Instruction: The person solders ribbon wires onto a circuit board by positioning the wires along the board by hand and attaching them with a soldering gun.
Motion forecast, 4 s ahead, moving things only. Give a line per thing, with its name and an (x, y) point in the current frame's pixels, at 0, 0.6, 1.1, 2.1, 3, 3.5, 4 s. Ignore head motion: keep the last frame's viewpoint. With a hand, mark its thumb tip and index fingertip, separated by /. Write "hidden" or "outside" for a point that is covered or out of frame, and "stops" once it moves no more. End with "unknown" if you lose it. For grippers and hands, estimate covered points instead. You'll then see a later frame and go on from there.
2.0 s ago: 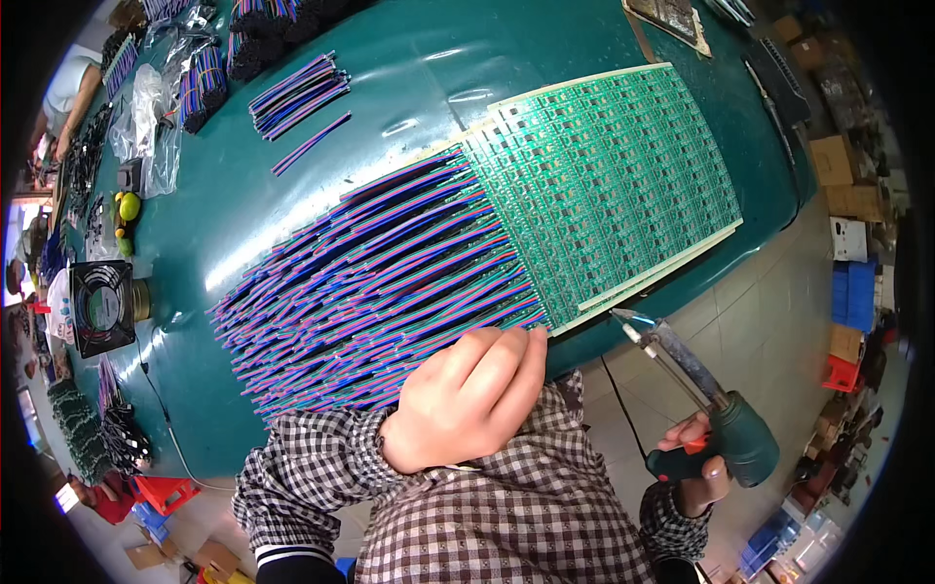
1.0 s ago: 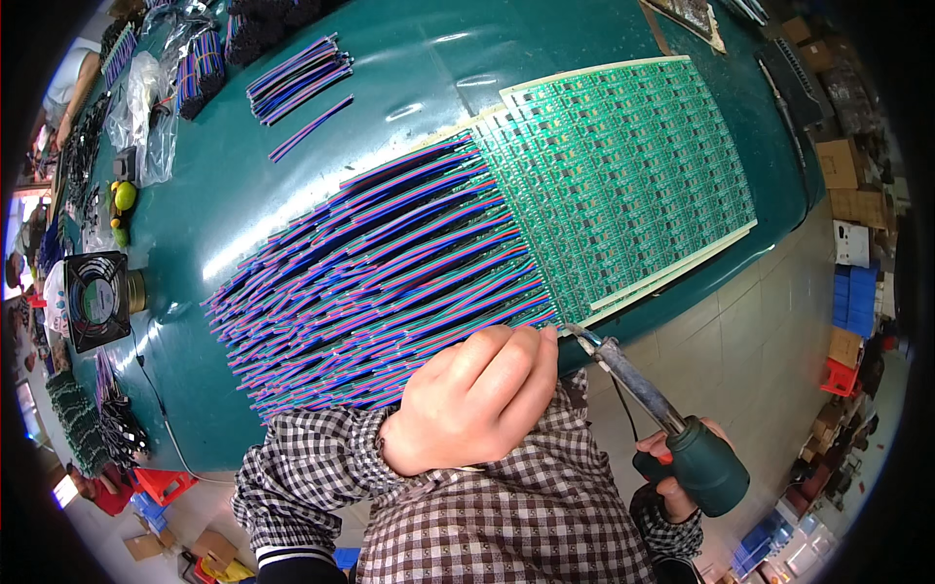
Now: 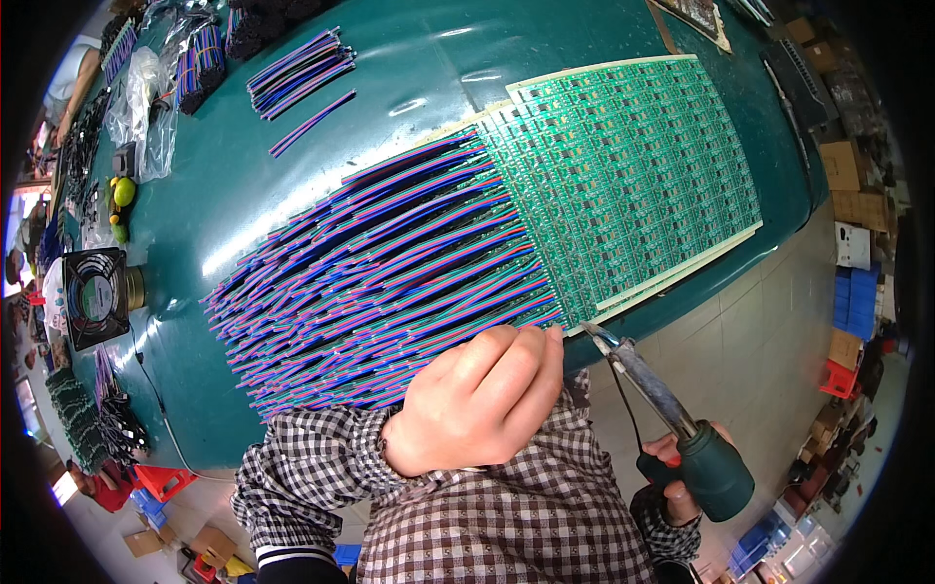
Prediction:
green soldering gun: (704, 454) (698, 455) (696, 454) (777, 315) (797, 251) (803, 218) (806, 241)
right hand: (652, 495)/(661, 440) (649, 494)/(650, 444) (645, 494)/(650, 444) (792, 338)/(740, 303) (801, 180)/(753, 181) (809, 225)/(767, 204) (814, 253)/(771, 230)

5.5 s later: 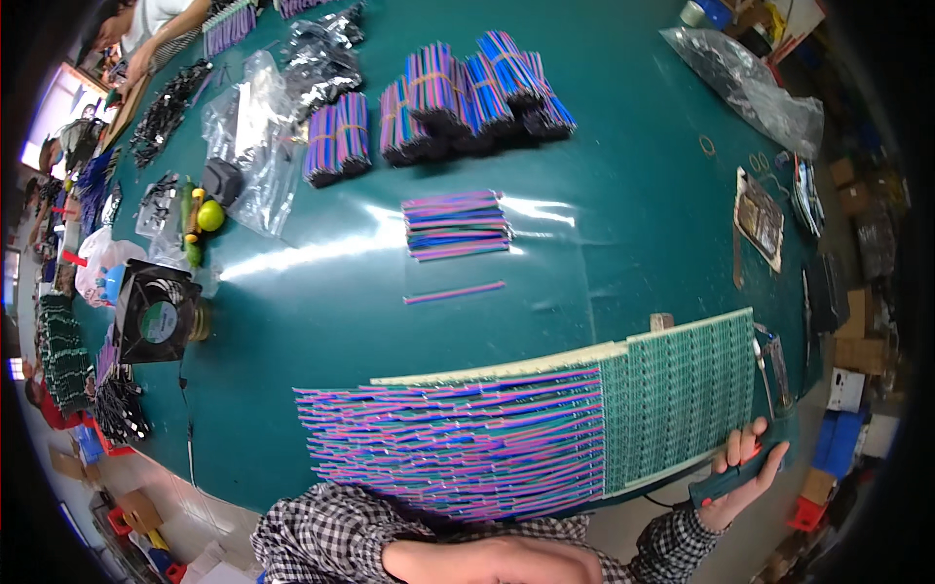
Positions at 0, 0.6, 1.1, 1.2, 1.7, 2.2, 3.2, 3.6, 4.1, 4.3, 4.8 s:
green soldering gun: (779, 435) (780, 430) (780, 434) (783, 433) (790, 439) (785, 438) (784, 436) (793, 411) (805, 409) (809, 408) (821, 406)
left hand: outside outside (611, 401)/(629, 328) (611, 400)/(626, 328) outside outside/(642, 583) (611, 425)/(627, 389) outside outside outside outside
right hand: (785, 439)/(758, 420) (785, 442)/(759, 421) (781, 442)/(756, 422) (782, 443)/(757, 421) (791, 453)/(769, 423) (784, 458)/(762, 423) (782, 452)/(763, 426) (792, 423)/(773, 398) (805, 398)/(788, 381) (810, 409)/(792, 395) (818, 412)/(798, 390)

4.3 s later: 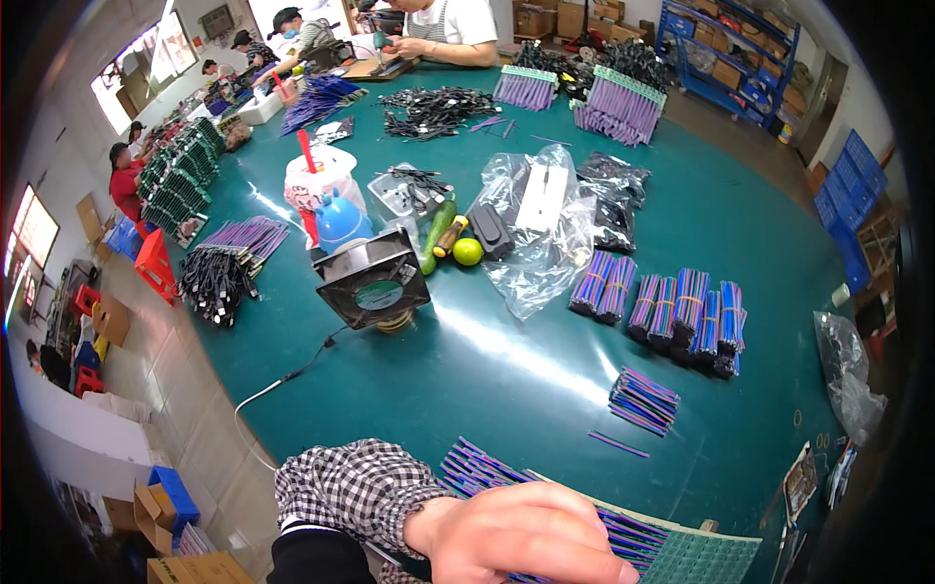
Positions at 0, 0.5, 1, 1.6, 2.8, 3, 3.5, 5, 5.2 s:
multicolored ribbon wire: hidden hidden hidden (629, 431) (697, 470) (697, 470) (697, 470) (637, 439) (688, 503)
left hand: outside outside (610, 437)/(618, 426) (620, 435)/(625, 426) outside unknown

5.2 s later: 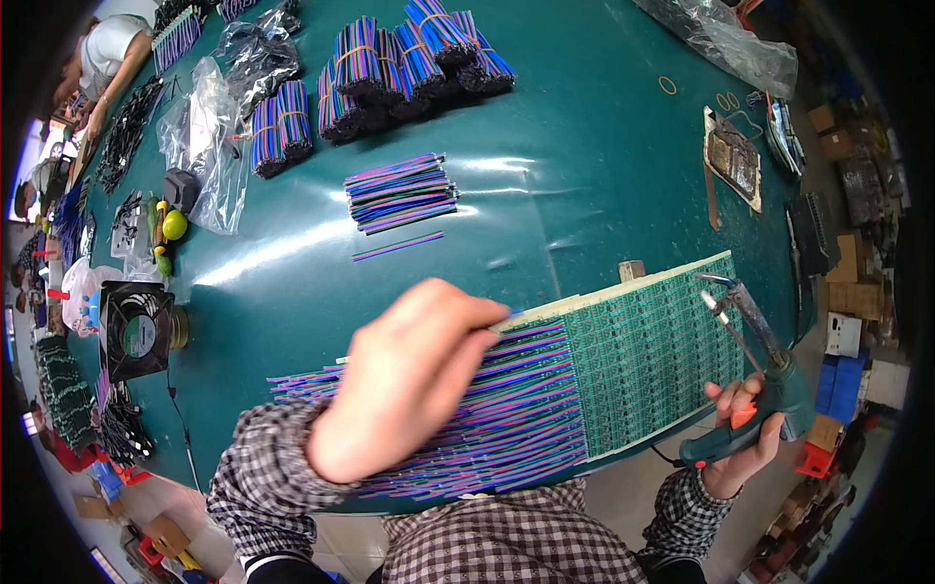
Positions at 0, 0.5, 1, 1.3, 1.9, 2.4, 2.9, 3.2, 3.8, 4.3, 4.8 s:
green soldering gun: (783, 388) (753, 406) (711, 435) (702, 441) (696, 441) (699, 442) (702, 439) (702, 443) (701, 446) (697, 444) (695, 441)
left hand: (479, 334)/(490, 313) (541, 351)/(566, 317) stops
right hand: (780, 418)/(752, 377) (746, 439)/(717, 391) (685, 470)/(680, 420) (661, 475)/(677, 420) (645, 475)/(683, 416) (638, 482)/(661, 435) (657, 473)/(677, 421) (654, 478)/(684, 421) (649, 484)/(691, 422) (650, 477)/(683, 422) (650, 476)/(669, 428)

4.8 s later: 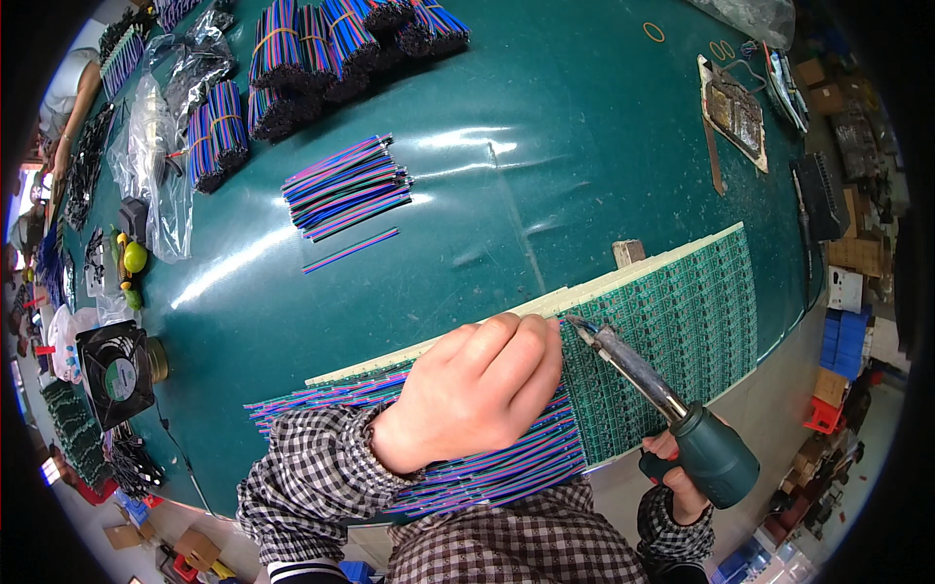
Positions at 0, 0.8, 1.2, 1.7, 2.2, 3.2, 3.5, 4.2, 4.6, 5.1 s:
green soldering gun: (704, 438) (712, 438) (710, 436) (708, 436) (718, 433) (720, 433) (720, 433) (708, 439) (716, 436) (758, 385)
left hand: (526, 360)/(553, 324) (526, 363)/(554, 324) (526, 365)/(552, 323) (528, 360)/(551, 328) (527, 360)/(548, 331) (540, 365)/(554, 334) (538, 364)/(553, 335) (531, 366)/(553, 336) (531, 360)/(551, 332) (550, 382)/(557, 332)
right hand: (656, 479)/(677, 420) (663, 482)/(688, 417) (662, 478)/(694, 408) (662, 478)/(691, 409) (669, 480)/(689, 412) (694, 467)/(693, 420) (692, 467)/(694, 411) (669, 477)/(683, 411) (678, 475)/(685, 411) (765, 408)/(727, 370)

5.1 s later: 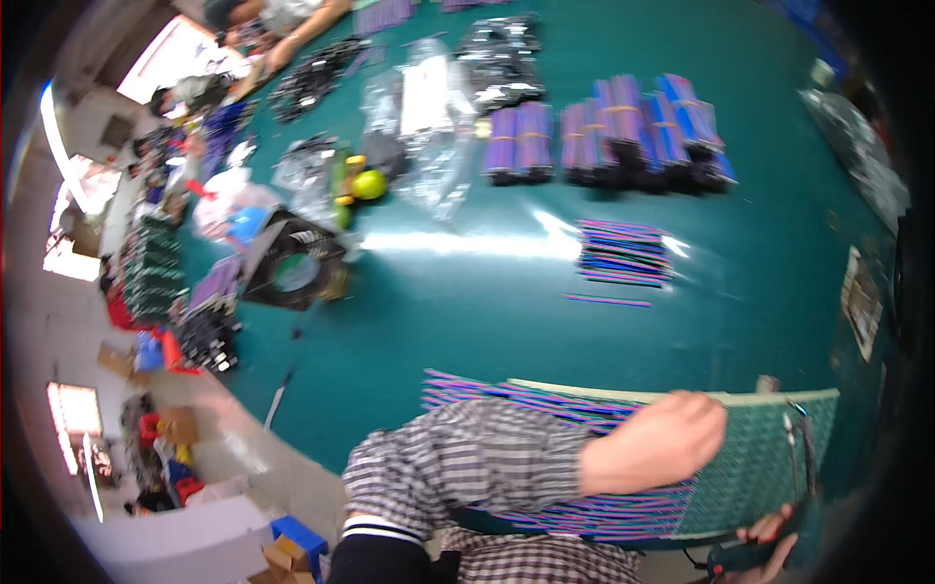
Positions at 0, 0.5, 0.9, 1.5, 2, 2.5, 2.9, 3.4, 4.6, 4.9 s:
green soldering gun: (798, 523) (805, 529) (797, 543) (794, 532) (798, 541) (776, 555) (764, 558) (746, 563) stops
multicolored ribbon wire: (608, 301) (610, 309) (619, 316) (669, 410) (676, 414) (682, 418) (691, 425) stops
left hand: (690, 456)/(714, 421) (618, 314)/(615, 304) (627, 326)/(629, 318) (672, 447)/(707, 415) (683, 460)/(708, 432) (680, 448)/(712, 423) stops
right hand: (794, 542)/(783, 505) (798, 544)/(788, 511) (787, 560)/(778, 523) (786, 553)/(775, 519) (790, 550)/(786, 517) (752, 580)/(762, 531) (738, 580)/(744, 533) (703, 579)/(715, 548) (681, 575)/(710, 543) (700, 571)/(715, 540)

